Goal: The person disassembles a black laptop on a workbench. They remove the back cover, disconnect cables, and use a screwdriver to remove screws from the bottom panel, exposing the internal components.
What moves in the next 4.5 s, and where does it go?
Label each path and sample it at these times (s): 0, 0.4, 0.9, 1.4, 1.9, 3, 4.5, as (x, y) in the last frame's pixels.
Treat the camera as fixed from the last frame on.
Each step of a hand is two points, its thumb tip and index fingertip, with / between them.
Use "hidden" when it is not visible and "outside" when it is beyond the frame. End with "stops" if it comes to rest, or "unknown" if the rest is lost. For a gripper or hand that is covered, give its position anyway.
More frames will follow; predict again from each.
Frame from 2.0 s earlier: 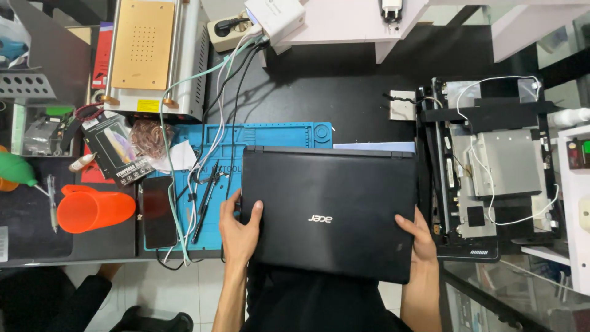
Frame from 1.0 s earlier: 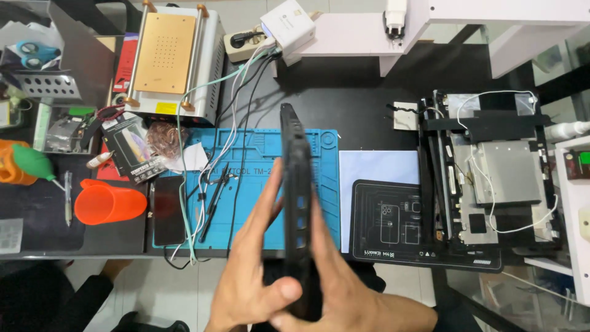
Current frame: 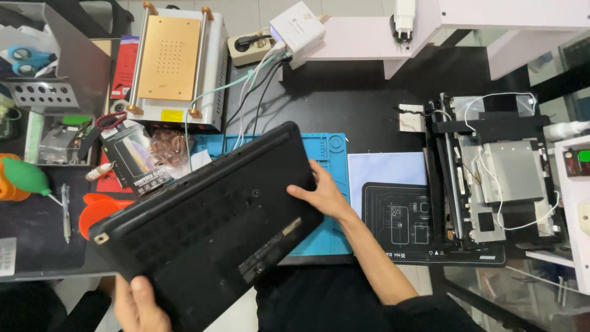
black Acer laptop: (214, 226) (324, 201) (330, 189) (326, 188) (325, 184) stops
screwdriver with dark handle: (218, 213) (218, 213) (218, 213) (218, 213) (218, 213) (217, 201) (233, 172)
black L-shaped access cover: (184, 258) (284, 204) (291, 192) (285, 193) stops
left hand: (137, 278)/(129, 246) (255, 184)/(251, 174) (266, 171)/(260, 161) (271, 173)/(253, 169) (240, 201)/(235, 193) (221, 211)/(215, 207) (240, 186)/(236, 183)
right hand: (289, 190)/(293, 161) (377, 194)/(390, 183) (380, 192)/(400, 180) (377, 185)/(395, 175) (354, 185)/(383, 163) (310, 188)/(322, 158) (317, 212)/(317, 184)

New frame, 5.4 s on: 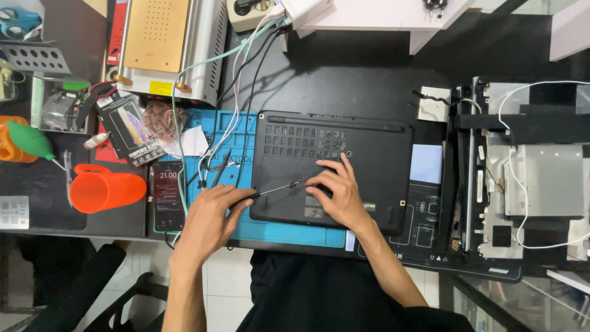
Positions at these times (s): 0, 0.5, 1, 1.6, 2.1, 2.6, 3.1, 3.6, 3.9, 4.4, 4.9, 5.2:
screwdriver with dark handle: (259, 195) (264, 198) (268, 197) (241, 167) (256, 157) (258, 156) (261, 158) (260, 155) (262, 156) (263, 156) (258, 157) (258, 158)
left hand: (250, 202)/(251, 193) (254, 204)/(256, 195) (261, 202)/(262, 194) (233, 177)/(230, 173) (235, 162)/(241, 161) (237, 157)/(243, 155) (239, 161)/(247, 158) (245, 149)/(243, 145) (244, 153)/(248, 148) (248, 154)/(247, 149) (237, 156)/(242, 148) (244, 154)/(241, 148)
right hand: (308, 190)/(309, 185) (310, 191)/(312, 189) (309, 196)/(303, 189) (292, 200)/(289, 166) (291, 200)/(289, 166) (291, 201)/(289, 167) (291, 204)/(289, 168) (290, 227)/(290, 170) stops

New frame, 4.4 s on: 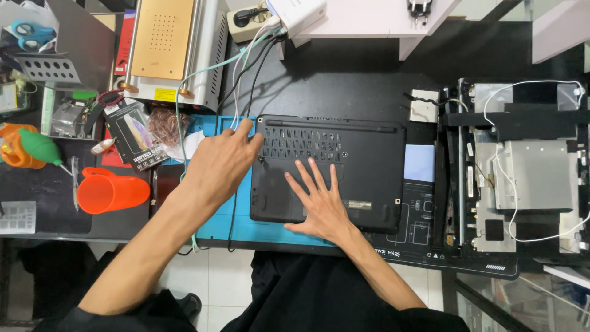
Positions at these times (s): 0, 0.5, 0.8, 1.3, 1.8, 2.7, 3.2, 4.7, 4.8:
screwdriver with dark handle: (258, 158) (254, 158) (253, 159) (239, 158) (253, 198) (330, 166) (355, 166) hidden hidden
left hand: (245, 157)/(244, 152) (234, 159)/(238, 151) (240, 157)/(237, 151) (227, 162)/(223, 156) (242, 201)/(233, 198) (318, 174)/(313, 169) (330, 171)/(338, 162) (346, 165)/(347, 160) (342, 166)/(345, 160)
right hand: (286, 228)/(286, 174) (285, 229)/(285, 174) (285, 229)/(285, 175) (283, 227)/(287, 174) (302, 204)/(301, 197) (345, 204)/(348, 186) (345, 202)/(347, 185) (348, 199)/(348, 188) (348, 199)/(349, 188)

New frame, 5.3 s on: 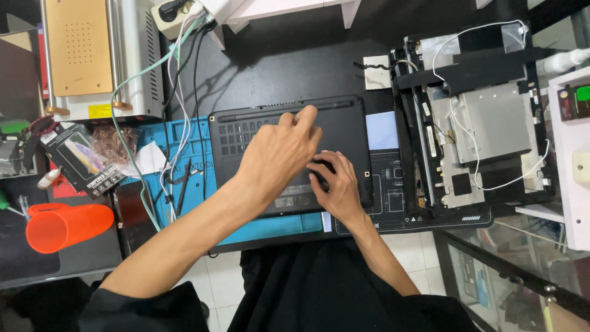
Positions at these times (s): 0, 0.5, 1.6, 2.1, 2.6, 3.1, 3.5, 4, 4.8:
screwdriver with dark handle: hidden (251, 171) (188, 208) (250, 192) (294, 190) (331, 198) (327, 194) (330, 192) (338, 189)
left hand: (294, 146)/(296, 137) (244, 172)/(233, 172) (189, 219)/(189, 217) (262, 203)/(258, 198) (302, 214)/(303, 207) (347, 225)/(345, 222) (338, 215)/(342, 209) (344, 222)/(347, 213) (333, 203)/(339, 192)
right hand: (312, 175)/(311, 165) (307, 179)/(307, 171) (313, 168)/(310, 163) (314, 168)/(314, 159) (314, 167)/(314, 160) (337, 153)/(331, 152) (323, 160)/(315, 144) stops

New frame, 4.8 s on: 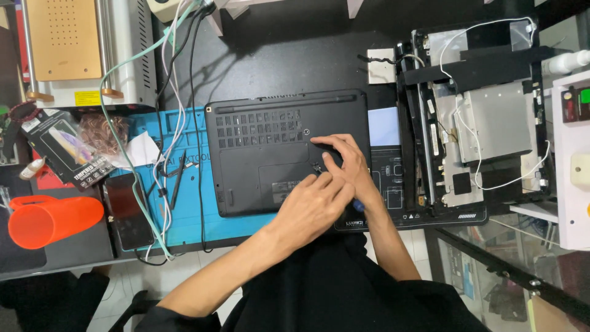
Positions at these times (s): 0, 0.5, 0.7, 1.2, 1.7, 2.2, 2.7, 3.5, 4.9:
screwdriver with dark handle: (348, 196) (331, 199) (331, 200) (328, 203) (244, 194) (193, 176) (196, 168) stops
black L-shaped access cover: (249, 164) (249, 164) (249, 164) (249, 164) (249, 164) (249, 164) (249, 164) (249, 164) (260, 155)
left hand: (336, 205)/(342, 194) (342, 226)/(340, 223) (340, 226)/(337, 224) (333, 232)/(334, 226) (257, 212)/(253, 199) (206, 199)/(201, 183) (244, 183)/(229, 162) (315, 154)/(298, 139) (239, 180)/(226, 165)
right hand: (324, 156)/(316, 140) (324, 156)/(313, 140) (324, 156)/(313, 141) (324, 148)/(313, 132) (301, 161)/(299, 142) (292, 150)/(301, 145) (301, 127)/(310, 138) (308, 124)/(309, 126) (322, 133)/(319, 135)

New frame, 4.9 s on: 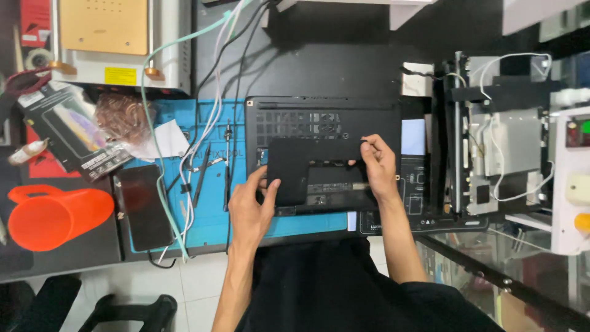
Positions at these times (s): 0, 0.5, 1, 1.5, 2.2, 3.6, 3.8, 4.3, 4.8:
screwdriver with dark handle: (228, 172) (228, 172) (228, 172) (228, 172) (228, 172) (228, 172) (228, 172) (212, 187) (278, 222)
black L-shaped access cover: (297, 159) (305, 140) (332, 104) (331, 45) (314, 50) stops
left hand: (279, 183)/(268, 166) (282, 163)/(271, 149) (307, 129)/(300, 109) (314, 58)/(304, 39) (288, 136)/(286, 110) (284, 171)/(285, 164) (260, 180)/(261, 168) (204, 205)/(200, 202) (250, 235)/(267, 217)
right hand: (363, 143)/(358, 144) (365, 143)/(370, 123) (387, 120)/(402, 95) (385, 59)/(398, 37) (347, 133)/(352, 105) (323, 219)/(321, 163) (317, 215)/(322, 169) stops

